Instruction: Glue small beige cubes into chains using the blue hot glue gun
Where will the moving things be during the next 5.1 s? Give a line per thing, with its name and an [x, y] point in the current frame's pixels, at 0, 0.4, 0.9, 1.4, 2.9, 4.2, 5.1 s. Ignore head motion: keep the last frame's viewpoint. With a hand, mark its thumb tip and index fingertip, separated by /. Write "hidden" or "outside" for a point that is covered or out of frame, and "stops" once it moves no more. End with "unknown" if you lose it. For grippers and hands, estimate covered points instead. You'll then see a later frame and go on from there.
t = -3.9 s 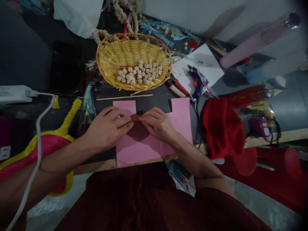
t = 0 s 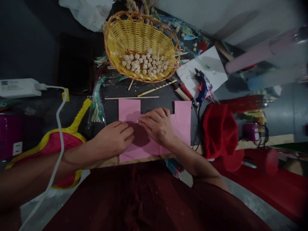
small beige cube: [149, 115] [149, 115] [149, 115] [149, 115] [149, 115] [149, 115] [143, 120]
left hand: [130, 137]/[131, 137] [128, 132]/[134, 129] [127, 129]/[133, 127] [123, 127]/[137, 123] [125, 128]/[137, 123] stops
right hand: [140, 123]/[139, 120] [140, 122]/[138, 120] [141, 122]/[137, 120] [207, 97]/[207, 93] unknown

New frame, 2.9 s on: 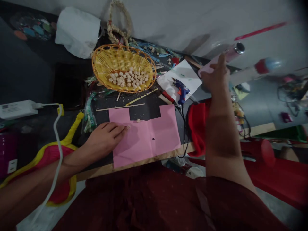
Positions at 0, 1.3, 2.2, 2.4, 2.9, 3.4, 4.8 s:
small beige cube: [138, 120] [138, 120] [133, 126] [132, 126] [132, 126] [132, 126] [135, 126]

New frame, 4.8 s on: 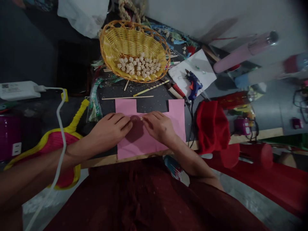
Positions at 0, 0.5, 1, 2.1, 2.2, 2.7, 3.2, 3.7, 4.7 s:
left hand: [124, 128]/[131, 124] [124, 129]/[128, 127] [123, 130]/[128, 126] [120, 128]/[126, 126] [119, 127]/[126, 124] [117, 121]/[128, 119] [122, 123]/[135, 120] [124, 127]/[127, 127] [122, 127]/[125, 127]
right hand: [144, 121]/[141, 119] [138, 120]/[135, 119] [137, 119]/[135, 119] [136, 120]/[135, 119] [136, 120]/[135, 119] [138, 119]/[135, 119] [140, 119]/[137, 119] [138, 119]/[135, 118] [137, 120]/[135, 119]

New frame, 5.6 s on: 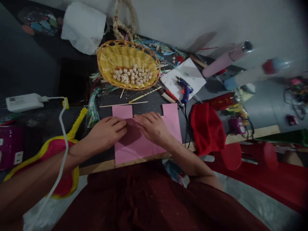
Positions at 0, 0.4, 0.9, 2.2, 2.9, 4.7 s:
blue hot glue gun: [185, 89] [185, 89] hidden [154, 125] [153, 125] [155, 120]
small beige cube: [134, 123] [143, 126] stops
right hand: [140, 123]/[136, 116] [188, 93]/[192, 95] unknown

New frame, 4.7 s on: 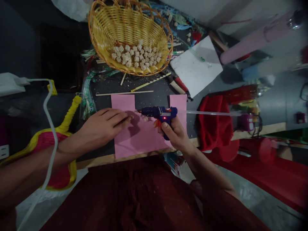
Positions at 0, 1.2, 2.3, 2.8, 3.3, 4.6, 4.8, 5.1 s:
blue hot glue gun: [160, 114] [197, 85] stops
small beige cube: [146, 119] [145, 121] [136, 116] stops
small beige cube: hidden hidden hidden hidden hidden [142, 64] [143, 63] [144, 113]
right hand: [163, 123]/[159, 121] [148, 122]/[144, 119] [138, 119]/[136, 116] [137, 118]/[135, 116] [138, 120]/[135, 116] [142, 63]/[146, 68] [145, 66]/[146, 69] [146, 114]/[144, 112]

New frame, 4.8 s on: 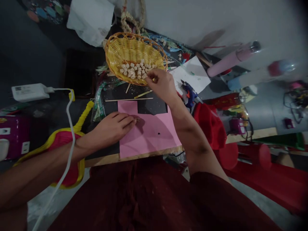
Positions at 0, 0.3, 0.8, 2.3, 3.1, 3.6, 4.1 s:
small beige cube: [145, 76] [146, 116] [142, 120] hidden hidden [145, 111] [149, 108]
small beige cube: hidden hidden hidden hidden [154, 71] [147, 118] [148, 118]
right hand: [147, 79]/[147, 80] [148, 116]/[146, 115] [143, 121]/[142, 120] [159, 82]/[157, 81] [153, 71]/[152, 70] [149, 119]/[145, 116] [155, 111]/[147, 108]

